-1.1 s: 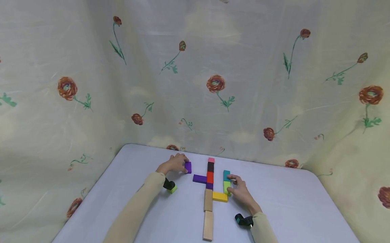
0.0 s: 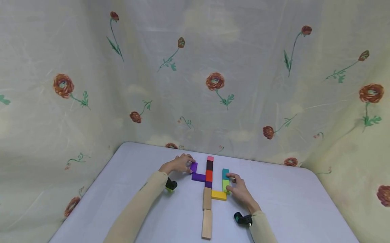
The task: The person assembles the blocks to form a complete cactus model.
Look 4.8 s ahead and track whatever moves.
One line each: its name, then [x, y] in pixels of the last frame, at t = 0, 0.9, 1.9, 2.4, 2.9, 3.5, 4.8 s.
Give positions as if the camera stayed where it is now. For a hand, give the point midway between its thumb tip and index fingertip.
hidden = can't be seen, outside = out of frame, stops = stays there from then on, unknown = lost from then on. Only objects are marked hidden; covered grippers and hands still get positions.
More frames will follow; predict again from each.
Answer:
small lime green square block: [170, 189] [170, 189] [170, 189] [171, 186] [171, 184] [179, 167] hidden
left hand: [198, 164] [196, 162] [176, 181] [177, 182] [177, 180] [184, 164] unknown

